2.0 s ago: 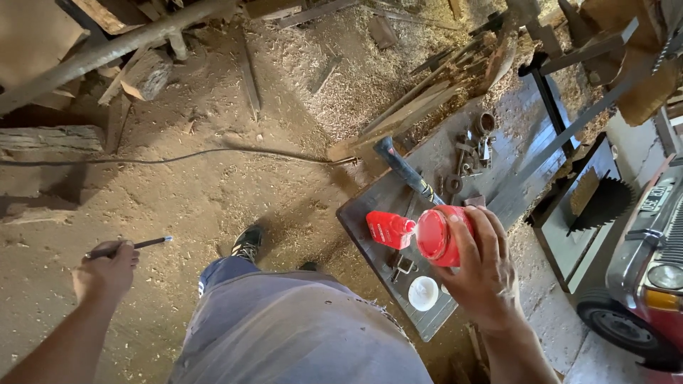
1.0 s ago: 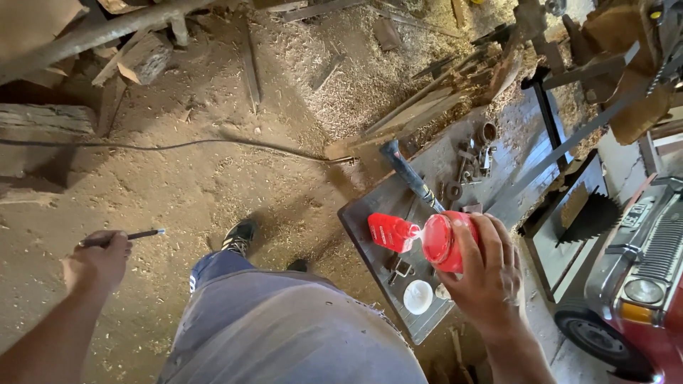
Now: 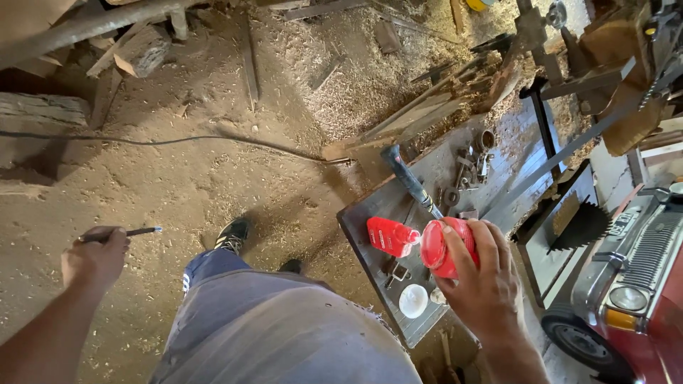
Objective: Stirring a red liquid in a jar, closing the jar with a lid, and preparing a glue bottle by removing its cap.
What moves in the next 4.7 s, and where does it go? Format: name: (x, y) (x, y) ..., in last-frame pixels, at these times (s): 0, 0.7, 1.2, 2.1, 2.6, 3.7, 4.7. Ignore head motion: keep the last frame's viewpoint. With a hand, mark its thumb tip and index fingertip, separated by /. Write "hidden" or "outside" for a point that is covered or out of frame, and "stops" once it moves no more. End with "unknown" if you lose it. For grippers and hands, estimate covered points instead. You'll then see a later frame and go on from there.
red plastic jar: (448, 247) (445, 246) (443, 247) stops
left hand: (120, 231)/(104, 258) (117, 231)/(100, 255) (116, 228)/(116, 258) (116, 234)/(106, 262) (118, 231)/(119, 255) (121, 230)/(119, 256) (122, 227)/(99, 250)
right hand: (434, 272)/(452, 228) (433, 275)/(445, 226) (433, 273)/(443, 227) (431, 282)/(437, 227) (427, 277)/(434, 223) (427, 279)/(436, 222) (426, 275)/(445, 222)

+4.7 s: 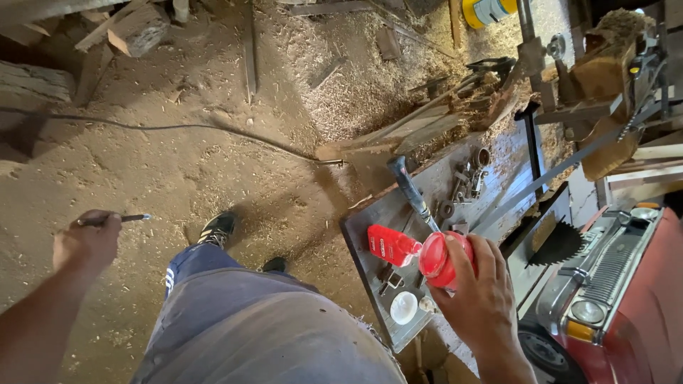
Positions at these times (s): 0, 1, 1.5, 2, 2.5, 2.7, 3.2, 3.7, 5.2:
red plastic jar: (446, 259) (467, 270) (440, 262) (430, 266) (451, 270) (453, 263) (463, 253) (499, 275) (487, 260)
thin metal stirring tool: (115, 219) (139, 206) (302, 178) (399, 196) (434, 211) (433, 205) (420, 199) (467, 217) (206, 178)
left hand: (115, 217)/(87, 239) (135, 199)/(145, 225) (297, 181)/(306, 199) (434, 212)/(431, 225) (448, 233)/(441, 226) (448, 225)/(443, 217) (453, 215)/(444, 209) (489, 242)/(481, 232) (215, 184)/(217, 180)
right hand: (430, 287)/(454, 237) (430, 287)/(496, 257) (411, 277)/(453, 256) (401, 282)/(438, 263) (419, 289)/(511, 272) (428, 291)/(505, 256) (462, 296)/(526, 243) (554, 288)/(492, 225) (504, 272)/(507, 237)

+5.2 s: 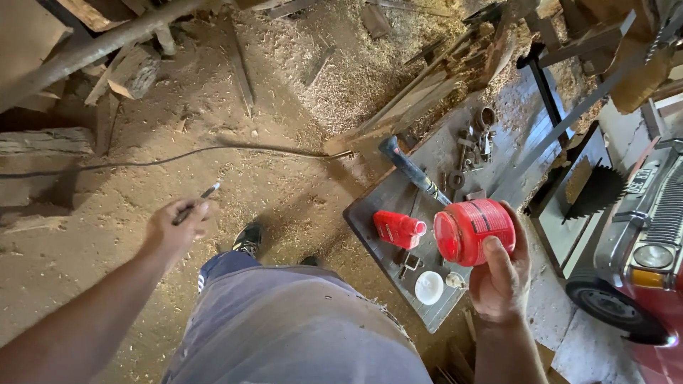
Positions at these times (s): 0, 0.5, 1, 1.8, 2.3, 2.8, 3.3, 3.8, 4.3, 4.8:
red plastic jar: (475, 233) (470, 233) (466, 235) (458, 236) (458, 237) (459, 238) (456, 242) stops
thin metal stirring tool: (196, 204) (153, 234) (138, 241) (140, 242) (139, 241) (143, 240) stops
left hand: (205, 208)/(208, 204) (169, 235)/(168, 237) (156, 239)/(152, 242) (157, 238)/(152, 241) (155, 238)/(153, 241) (158, 237)/(154, 240) (159, 236)/(156, 238) stops
right hand: (491, 242)/(495, 204) (481, 245)/(491, 204) (474, 247)/(489, 209) (463, 249)/(486, 209) (462, 249)/(487, 210) (461, 250)/(488, 213) (455, 256)/(488, 219) (457, 260)/(487, 221) (457, 260)/(490, 224) (458, 263)/(491, 227)

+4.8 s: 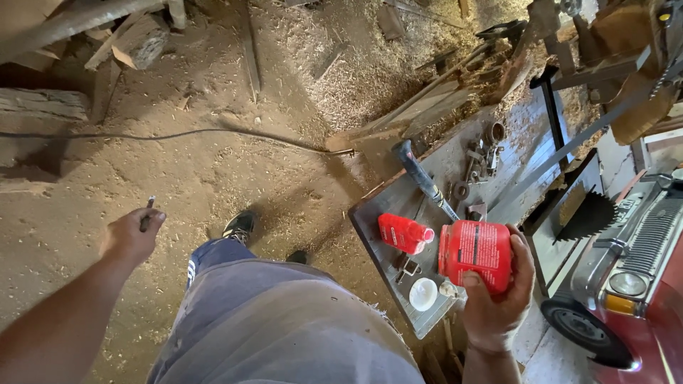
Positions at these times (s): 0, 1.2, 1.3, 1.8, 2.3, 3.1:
red plastic jar: (476, 256) (480, 256) (479, 256) (461, 250) (454, 247) (506, 261)
right hand: (474, 273)/(512, 241) (478, 273)/(515, 240) (479, 273)/(517, 240) (456, 269)/(495, 238) (448, 263)/(486, 231) (553, 278)/(520, 233)

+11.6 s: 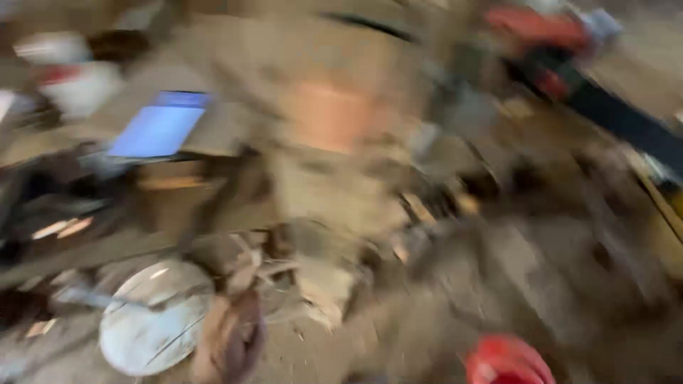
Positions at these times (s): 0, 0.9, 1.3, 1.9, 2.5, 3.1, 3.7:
red plastic jar: (508, 365) outside outside outside outside outside outside
left hand: (259, 317)/(255, 297) outside outside outside outside outside outside
right hand: outside/(525, 358) outside outside outside outside outside outside

